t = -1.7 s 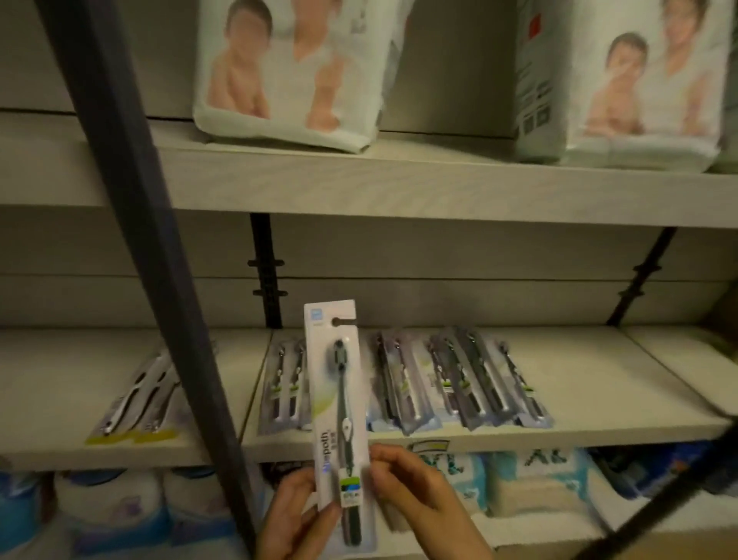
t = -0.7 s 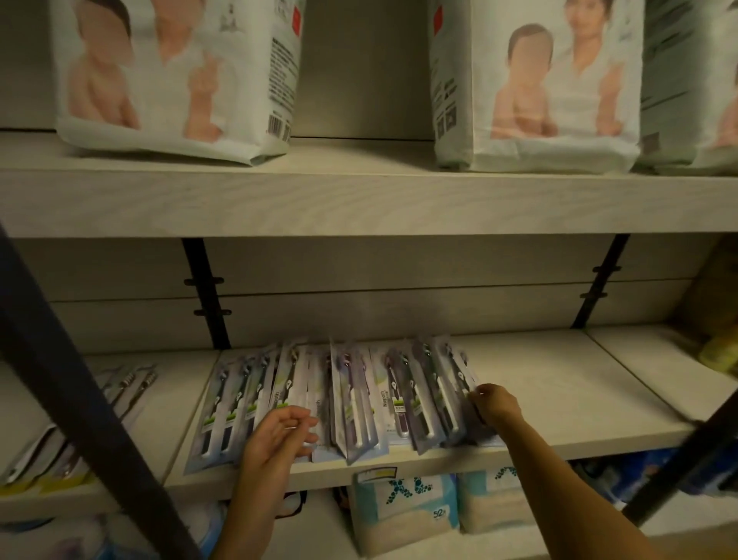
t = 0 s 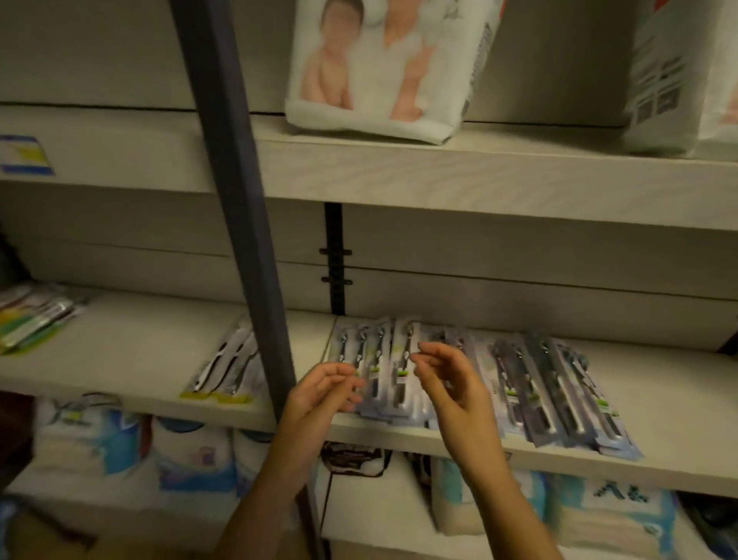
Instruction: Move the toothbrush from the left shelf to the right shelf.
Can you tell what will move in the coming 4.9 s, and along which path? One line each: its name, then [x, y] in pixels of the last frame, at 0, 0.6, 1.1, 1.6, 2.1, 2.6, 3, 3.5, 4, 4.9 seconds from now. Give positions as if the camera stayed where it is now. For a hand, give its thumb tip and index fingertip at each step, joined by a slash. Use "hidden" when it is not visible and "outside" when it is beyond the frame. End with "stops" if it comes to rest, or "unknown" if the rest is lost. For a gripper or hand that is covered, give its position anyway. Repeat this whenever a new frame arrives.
white Jing Pai toothbrush pack: hidden outside outside outside outside outside outside outside outside [204, 360]
black Jing Pai toothbrush pack: hidden outside outside outside outside outside outside outside outside [115, 329]
left hand: [354, 377]/[362, 376] [98, 339]/[106, 336] outside/[1, 320] outside outside outside outside outside outside [100, 371]/[109, 356]
right hand: [416, 365]/[414, 348] [151, 339]/[161, 320] [38, 325]/[37, 311] outside outside outside outside outside outside [171, 370]/[178, 367]

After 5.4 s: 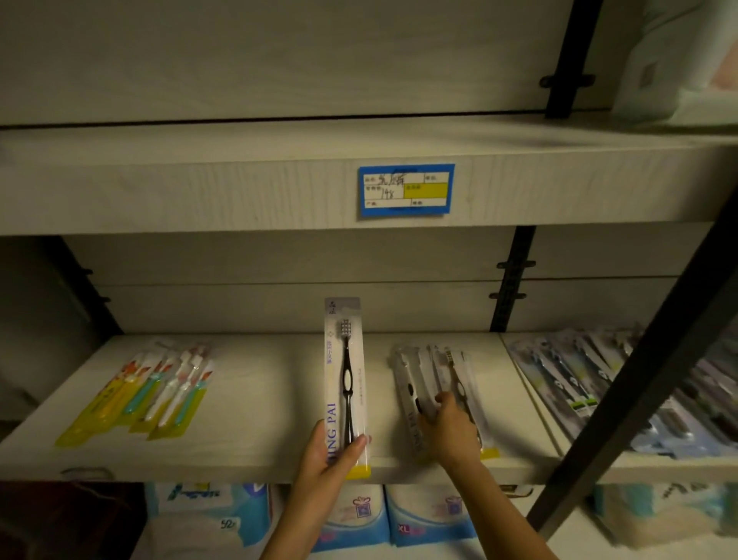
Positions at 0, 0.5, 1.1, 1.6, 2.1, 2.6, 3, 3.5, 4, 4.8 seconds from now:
black Jing Pai toothbrush pack: [346, 387] [388, 400] [350, 389] [354, 404] stops
yellow fox kids' toothbrush pack: [122, 390] [122, 390] [122, 390] [122, 390] [122, 390] [118, 380] [111, 377] [109, 389] [112, 393] [169, 403]
yellow fox kids' toothbrush pack: [98, 403] [98, 403] [98, 403] [98, 403] [98, 403] [98, 403] [98, 403] [98, 403] [97, 400] [107, 381]
left hand: [365, 443]/[357, 420] [394, 474]/[394, 443] [289, 412]/[288, 404] [228, 427]/[229, 421] [89, 436]/[83, 434] [105, 401]/[100, 401] [100, 401]/[80, 393] [64, 417]/[60, 419] [98, 428]/[78, 403] [105, 409]/[119, 387]
right hand: [420, 411]/[434, 399] [378, 438]/[381, 430] [342, 399]/[355, 397] [346, 412]/[349, 393] [200, 424]/[195, 414] [127, 421]/[117, 416] [104, 413]/[97, 411] [99, 397]/[101, 388] [104, 399]/[116, 390] [172, 415]/[177, 401]

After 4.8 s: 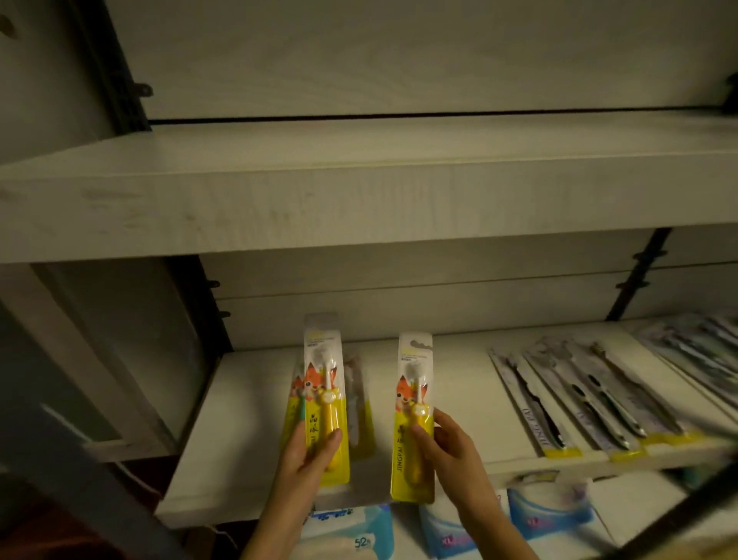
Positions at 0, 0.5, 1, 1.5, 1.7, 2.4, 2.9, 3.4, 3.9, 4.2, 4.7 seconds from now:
yellow fox kids' toothbrush pack: [414, 418] [479, 399] [489, 388] hidden hidden hidden hidden hidden hidden hidden hidden
yellow fox kids' toothbrush pack: [326, 401] [388, 392] [430, 394] [475, 401] stops
white-pink kids' toothbrush pack: [329, 402] [329, 402] [329, 402] [329, 402] [329, 402] [329, 402] [329, 395] [329, 397] [366, 393] [399, 402] [408, 409]
white-pink kids' toothbrush pack: [356, 406] [356, 406] [356, 406] [356, 406] [356, 406] [356, 406] [356, 406] [356, 406] [356, 406] [353, 403] [339, 386]
left hand: [340, 431]/[331, 406] [407, 419]/[387, 394] [443, 433]/[443, 415] [400, 435]/[393, 432] [371, 436]/[369, 438] [305, 453]/[308, 451] [338, 419]/[316, 398] [337, 426]/[299, 403] [375, 451]/[371, 421] [361, 415]/[327, 406] [358, 415]/[333, 399]
right hand: [414, 431]/[411, 415] [477, 395]/[480, 391] [447, 409]/[442, 401] [476, 405]/[484, 400] [475, 405]/[491, 402] [389, 428]/[385, 421] [381, 429]/[376, 425] [379, 422]/[374, 418] [355, 418]/[355, 408] [390, 418]/[390, 413] [401, 427]/[400, 422]

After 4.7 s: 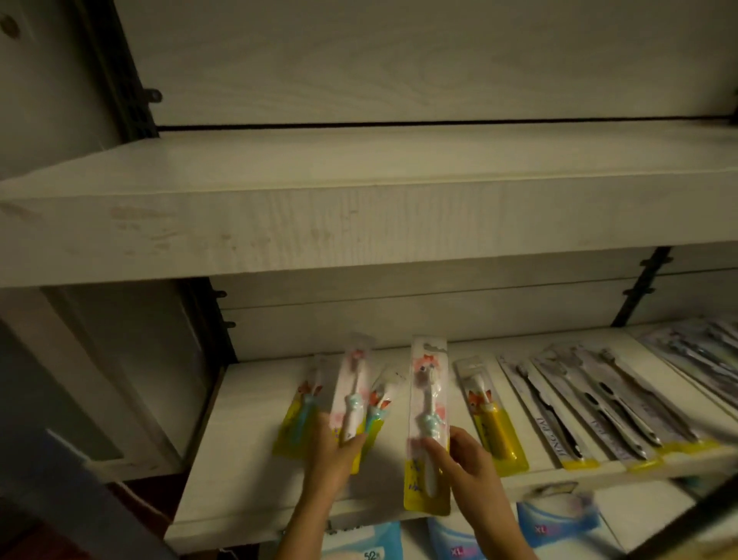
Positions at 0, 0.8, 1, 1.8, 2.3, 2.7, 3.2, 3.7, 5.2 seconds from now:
white-pink kids' toothbrush pack: [428, 424] [551, 410] [529, 406] stops
white-pink kids' toothbrush pack: [352, 398] [453, 404] [467, 401] [556, 403] [523, 409] [516, 410] stops
teal fox kids' toothbrush pack: [303, 410] [303, 410] [303, 410] [303, 410] [303, 410] [303, 410] [303, 410] [294, 411] [439, 418]
teal fox kids' toothbrush pack: [376, 416] [376, 416] [376, 416] [376, 416] [376, 416] [376, 416] [376, 416] [376, 416] [367, 401]
left hand: [373, 429]/[346, 412] [483, 439]/[466, 426] [496, 433]/[482, 420] [545, 448]/[526, 442] [455, 453]/[453, 454] [403, 467]/[401, 465] [282, 443]/[277, 434] [302, 440]/[276, 423] [380, 454]/[371, 446]
right hand: [422, 443]/[421, 437] [544, 414]/[547, 410] [529, 401]/[533, 395] [560, 401]/[557, 402] [536, 396]/[536, 390] [498, 428]/[494, 422] [372, 444]/[366, 442] [363, 422]/[354, 420] [426, 436]/[432, 410]

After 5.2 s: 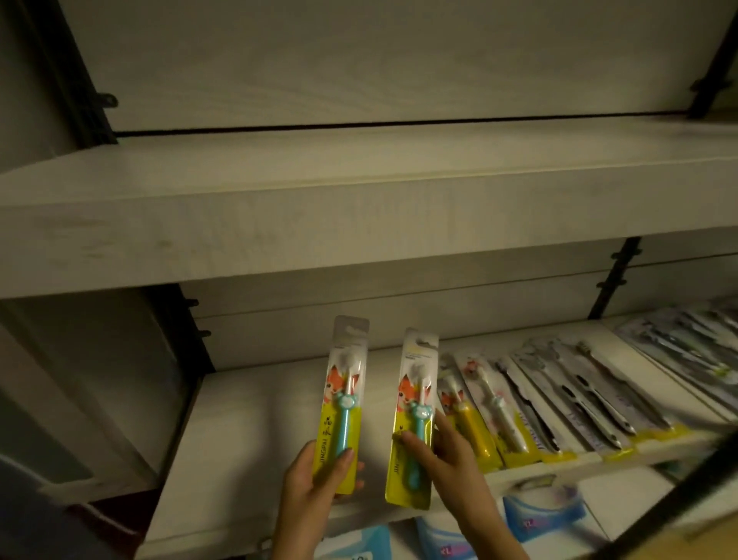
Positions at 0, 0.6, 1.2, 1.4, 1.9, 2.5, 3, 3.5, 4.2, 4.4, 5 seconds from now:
yellow fox kids' toothbrush pack: [466, 416] [466, 416] [466, 416] [466, 416] [466, 416] [466, 416] [466, 416] [443, 413] [465, 408] [516, 418] [581, 450]
white-pink kids' toothbrush pack: [499, 408] [499, 408] [499, 408] [499, 408] [499, 408] [499, 408] [499, 408] [499, 408] [499, 408] [499, 408] [473, 400]
teal fox kids' toothbrush pack: [414, 419] [554, 423] [557, 389] hidden hidden hidden hidden hidden hidden hidden hidden
teal fox kids' toothbrush pack: [343, 405] [480, 407] [508, 398] [540, 398] [519, 398] [524, 406] stops
left hand: [356, 459]/[347, 451] [538, 449]/[496, 443] [545, 439]/[530, 424] [569, 449]/[568, 436] [475, 440]/[486, 440] [428, 481]/[441, 481] [388, 481]/[390, 481] [455, 435]/[427, 412] [483, 458]/[463, 434] [499, 448]/[491, 461] [488, 422]/[468, 413]
right hand: [401, 438]/[408, 411] [551, 432]/[545, 420] [552, 394]/[538, 390] [549, 420]/[546, 407] [528, 398]/[528, 389] [528, 434]/[525, 430] [487, 440]/[482, 433] [537, 434]/[533, 425] [474, 417]/[474, 408] [508, 417]/[507, 411] [571, 441]/[573, 429]

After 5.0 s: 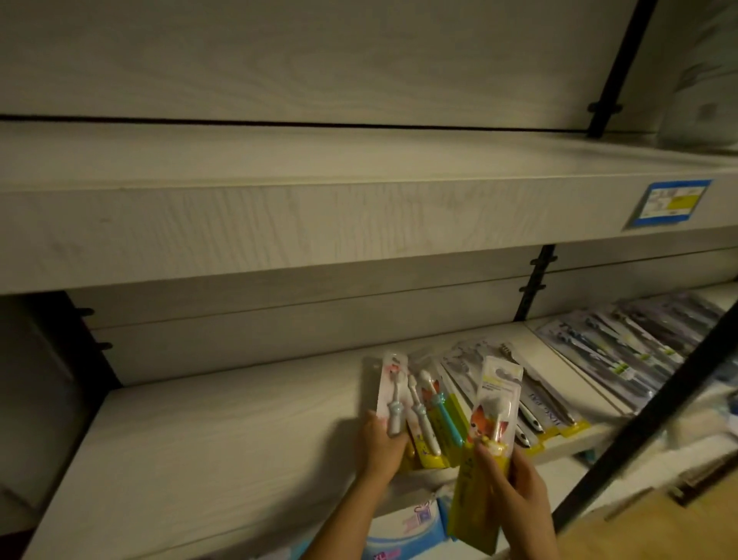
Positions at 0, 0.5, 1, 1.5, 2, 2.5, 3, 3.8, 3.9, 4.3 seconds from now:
yellow fox kids' toothbrush pack: [380, 417] [380, 417] [380, 417] [380, 417] [380, 417] [380, 417] [380, 417] [380, 417] [380, 417] [403, 411]
yellow fox kids' toothbrush pack: [487, 453] [405, 457] [303, 489] [316, 433] [311, 437] [318, 444] stops
white-pink kids' toothbrush pack: [394, 406] [253, 439] [116, 493] [116, 489] [155, 480] [206, 482] [244, 445] [245, 459] stops
left hand: [407, 428]/[390, 420] [275, 480]/[256, 464] [121, 540]/[108, 523] [124, 534]/[112, 518] [167, 525]/[151, 510] [221, 537]/[210, 502] [163, 541]/[145, 517] [271, 499]/[274, 495] [309, 495]/[310, 489] [408, 437]/[376, 419]
right hand: [475, 445]/[479, 433] [395, 459]/[398, 441] [280, 501]/[299, 468] [302, 438]/[315, 429] [296, 448]/[308, 426] [193, 494]/[217, 457] [238, 457]/[250, 439] [356, 435]/[355, 424] [389, 438]/[386, 429] [469, 439]/[465, 436]

